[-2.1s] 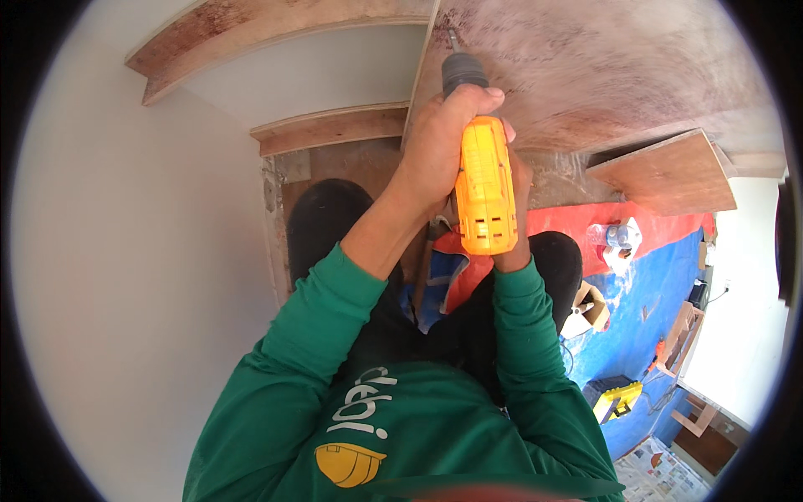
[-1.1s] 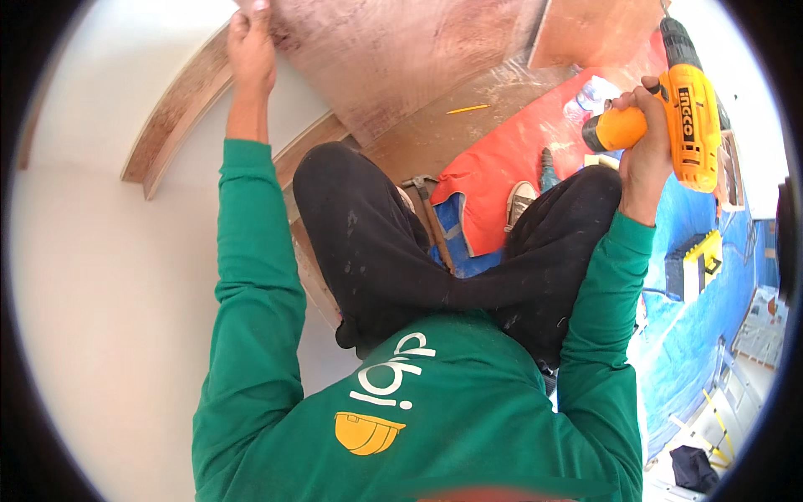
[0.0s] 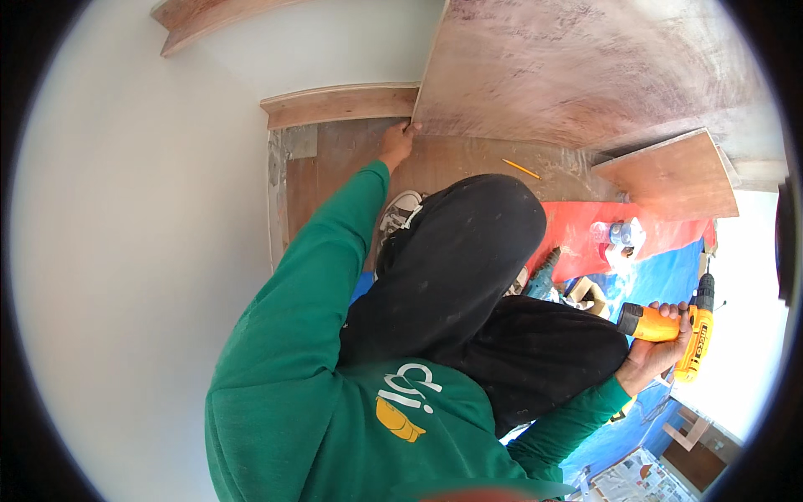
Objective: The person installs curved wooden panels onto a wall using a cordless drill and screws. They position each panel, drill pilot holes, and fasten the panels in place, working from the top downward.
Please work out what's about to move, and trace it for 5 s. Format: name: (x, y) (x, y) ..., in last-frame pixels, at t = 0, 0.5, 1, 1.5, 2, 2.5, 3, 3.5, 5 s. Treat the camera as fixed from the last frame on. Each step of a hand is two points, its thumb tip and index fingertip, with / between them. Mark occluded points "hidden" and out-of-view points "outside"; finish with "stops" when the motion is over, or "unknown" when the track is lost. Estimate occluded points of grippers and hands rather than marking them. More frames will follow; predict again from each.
orange cordless drill: (684, 333) (682, 326) (675, 317) (674, 325) (683, 323) (672, 339) (674, 342) (671, 356) (639, 283)
left hand: (419, 123)/(403, 123) (413, 117)/(417, 124) (408, 120)/(405, 122) (557, 180)/(553, 177) (564, 159)/(556, 149) (513, 156)/(500, 142) (358, 69)/(343, 72) (417, 49)/(386, 41) (554, 146)/(550, 141)
right hand: (684, 314)/(684, 306) (684, 311)/(682, 299) (676, 303)/(673, 292) (674, 315)/(670, 299) (677, 317)/(664, 307) (666, 333)/(664, 313) (672, 331)/(674, 316) (668, 353)/(670, 333) (642, 298)/(631, 278)

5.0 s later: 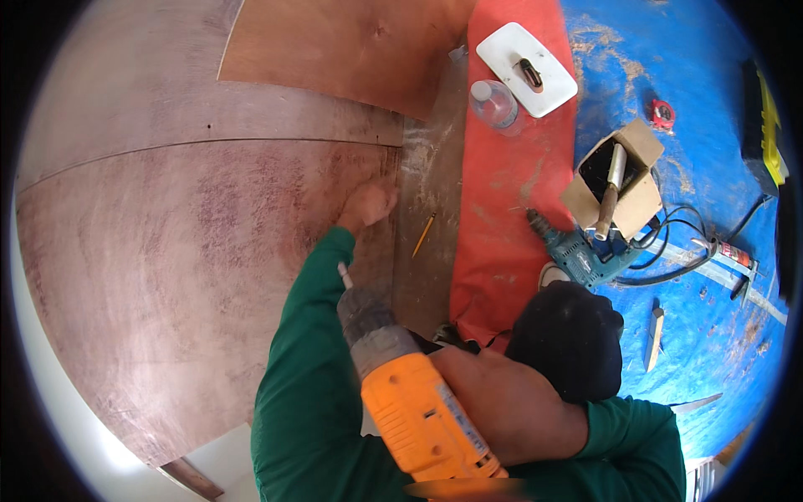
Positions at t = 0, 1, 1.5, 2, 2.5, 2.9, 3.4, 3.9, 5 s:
orange cordless drill: (417, 408) (384, 367) (383, 360) (390, 363) (392, 367) (394, 361) (395, 358) (397, 357) (405, 402)
right hand: (421, 435)/(434, 379) (425, 398)/(417, 350) (433, 391)/(421, 343) (445, 396)/(430, 341) (445, 407)/(432, 349) (449, 396)/(438, 348) (444, 394)/(436, 343) (445, 382)/(438, 328) (452, 409)/(442, 364)

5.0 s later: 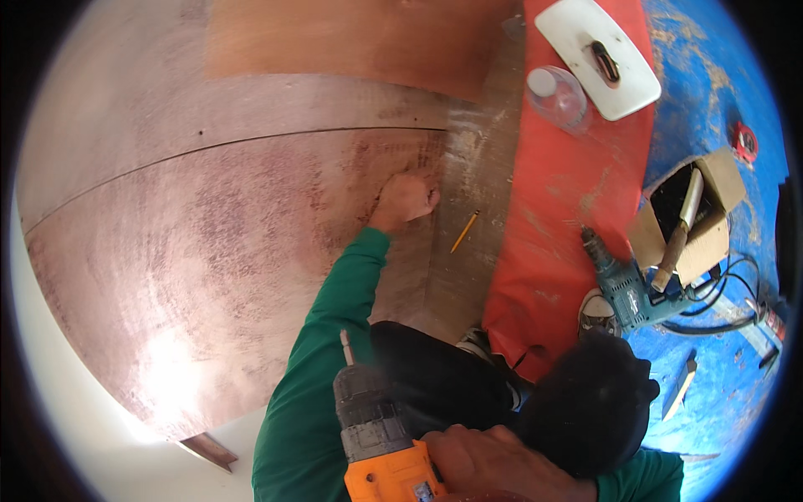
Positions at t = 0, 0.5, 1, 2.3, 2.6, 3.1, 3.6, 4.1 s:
orange cordless drill: (386, 471) (379, 454) (377, 439) outside outside (483, 363) (418, 424) (437, 441)
left hand: (434, 192)/(431, 188) (434, 189)/(430, 186) (436, 187)/(435, 184) (454, 201)/(447, 199) (480, 287)/(475, 280) (444, 281)/(493, 258) (380, 416)/(391, 364) (418, 427)/(420, 394)
right hand: (432, 484)/(434, 439) (413, 476)/(437, 443) (411, 469)/(432, 424) outside/(431, 493) outside/(422, 495) (429, 485)/(437, 462) (512, 479)/(525, 453) (673, 171)/(670, 158)

